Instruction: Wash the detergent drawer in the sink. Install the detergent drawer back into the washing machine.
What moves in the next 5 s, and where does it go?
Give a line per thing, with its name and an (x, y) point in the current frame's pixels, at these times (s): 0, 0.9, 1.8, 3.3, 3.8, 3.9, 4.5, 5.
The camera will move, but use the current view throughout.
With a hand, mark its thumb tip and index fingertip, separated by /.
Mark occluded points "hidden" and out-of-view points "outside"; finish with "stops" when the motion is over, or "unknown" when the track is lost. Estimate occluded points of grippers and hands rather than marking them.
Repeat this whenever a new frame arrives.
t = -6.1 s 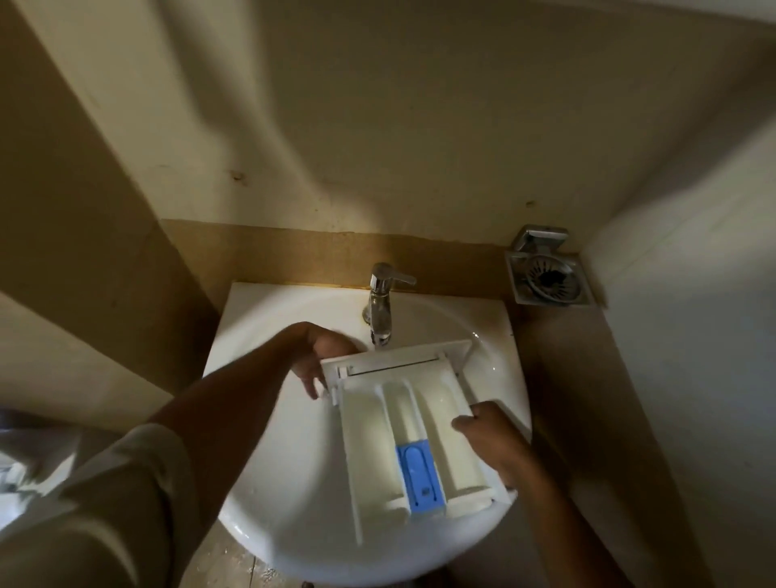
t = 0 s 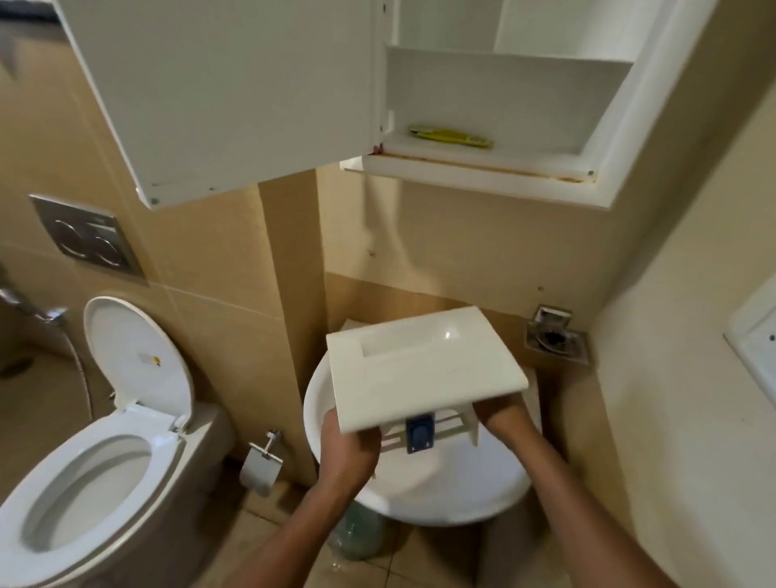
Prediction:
white detergent drawer with blue insert: (422, 388) (457, 314) (368, 516) outside outside outside hidden hidden
left hand: (373, 406)/(391, 397) (361, 316)/(364, 306) (318, 474)/(317, 477) unknown
right hand: (469, 387)/(473, 372) (524, 334)/(538, 327) (421, 495)/(413, 485) outside outside outside outside outside

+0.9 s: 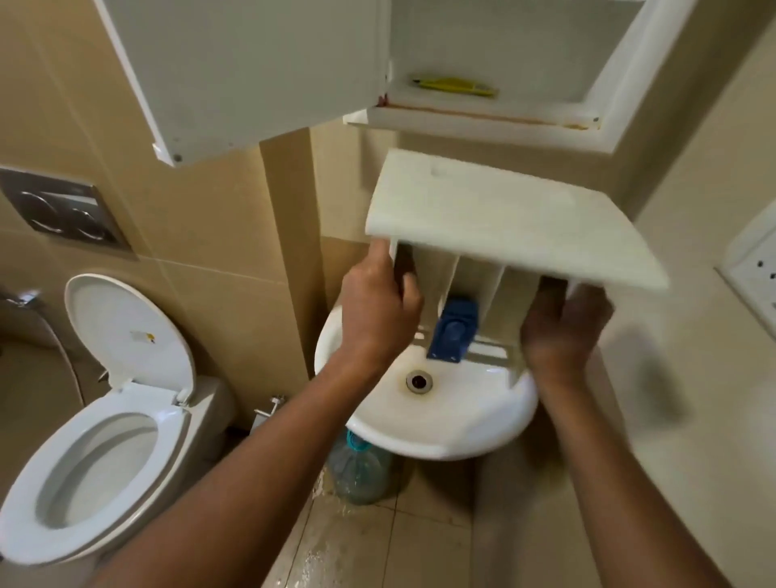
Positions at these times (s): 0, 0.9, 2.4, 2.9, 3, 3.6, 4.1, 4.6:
white detergent drawer with blue insert: (485, 261) (396, 455) outside outside outside hidden hidden hidden
left hand: (395, 267)/(395, 258) (346, 423)/(344, 426) unknown
right hand: (548, 275)/(556, 270) (443, 433)/(433, 425) outside outside outside outside outside outside

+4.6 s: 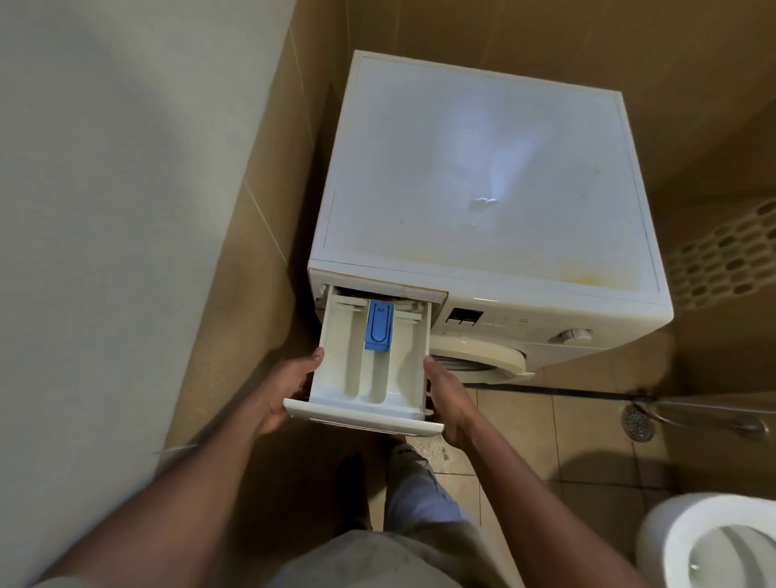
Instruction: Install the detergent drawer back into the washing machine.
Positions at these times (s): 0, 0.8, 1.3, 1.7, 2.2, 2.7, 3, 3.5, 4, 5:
white detergent drawer with blue insert: (372, 364) (372, 363) (375, 363) (368, 361) (369, 362) (370, 363) (370, 362) (373, 355) (372, 339) (372, 342)
left hand: (325, 353)/(333, 369) (327, 353)/(332, 369) (326, 349)/(333, 366) (322, 349)/(329, 365) (324, 351)/(327, 366) (326, 351)/(331, 368) (325, 354)/(330, 372) (329, 348)/(330, 363) (324, 322)/(328, 337) (360, 370)/(352, 372)
right hand: (432, 363)/(413, 366) (429, 358)/(418, 359) (434, 360)/(415, 361) (427, 358)/(408, 360) (427, 356)/(409, 361) (427, 359)/(411, 361) (427, 354)/(412, 358) (428, 346)/(425, 345) (433, 329)/(417, 333) (378, 375)/(375, 380)

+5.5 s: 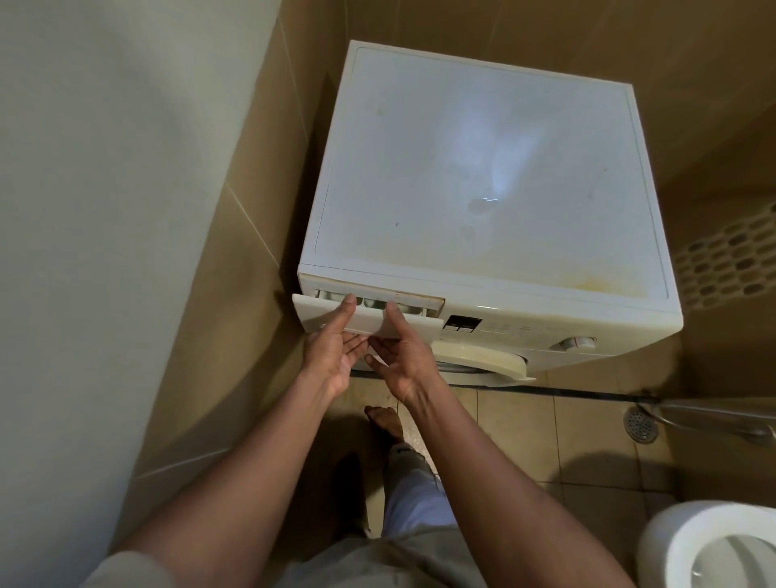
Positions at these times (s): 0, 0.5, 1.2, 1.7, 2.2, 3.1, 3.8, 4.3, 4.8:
white detergent drawer with blue insert: (367, 310) (370, 293) (362, 353) (367, 326) (370, 295) (365, 354) (368, 327) (371, 304) (387, 330)
left hand: (359, 303)/(353, 310) (361, 281)/(358, 287) (343, 385)/(350, 383) (354, 326)/(355, 331) (363, 279)/(363, 288) (346, 385)/(355, 385) (353, 325)/(357, 331) (358, 278)/(365, 295) (472, 379)/(480, 351)
right hand: (383, 307)/(375, 321) (386, 285)/(377, 306) (374, 397)/(365, 400) (378, 335)/(370, 347) (385, 287)/(378, 308) (374, 397)/(367, 400) (382, 331)/(368, 350) (389, 284)/(380, 328) (509, 370)/(520, 367)

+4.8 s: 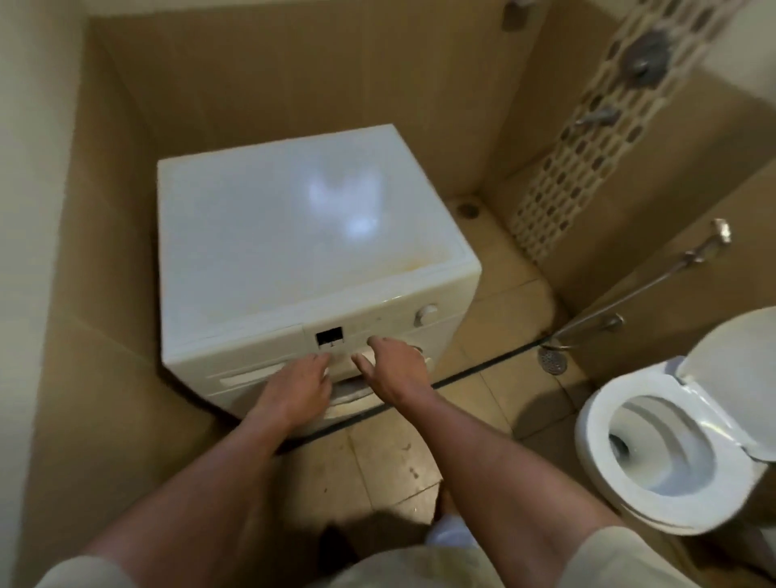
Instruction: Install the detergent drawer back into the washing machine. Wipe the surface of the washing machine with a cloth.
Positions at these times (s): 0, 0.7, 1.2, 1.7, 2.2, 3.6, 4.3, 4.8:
teal plastic basket: hidden outside outside outside outside (353, 169) (351, 193) (351, 193)
black and white checkered cloth: hidden hidden hidden hidden hidden (350, 142) (350, 142) (359, 167)
left hand: (332, 373)/(334, 350) outside outside outside outside (310, 138)/(299, 148) (320, 166)/(310, 153) (351, 203)/(345, 201)
right hand: (353, 352)/(369, 347) outside outside outside unknown

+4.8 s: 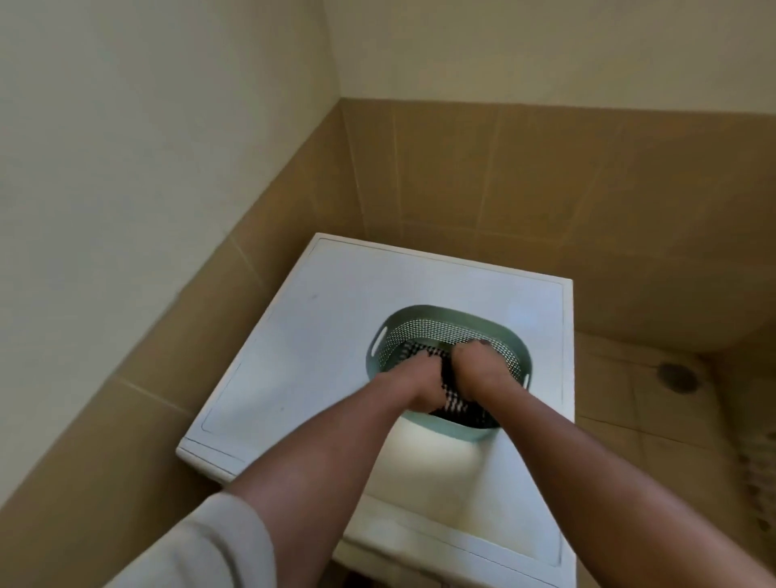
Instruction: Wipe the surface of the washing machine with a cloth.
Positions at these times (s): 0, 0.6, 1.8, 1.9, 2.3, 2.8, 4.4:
black and white checkered cloth: (449, 386) (423, 433) (302, 540) (250, 522) (115, 490) (225, 557) outside
left hand: (439, 395)/(440, 378) (461, 348)/(447, 343) (293, 548)/(305, 499) (257, 529)/(270, 479) (170, 505)/(162, 453) (188, 581)/(205, 514) outside/(318, 552)
right hand: (467, 365)/(462, 362) (499, 320)/(523, 280) (340, 502)/(379, 468) (293, 485)/(332, 450) (172, 462)/(183, 424) (302, 533)/(274, 510) (357, 583)/(413, 569)

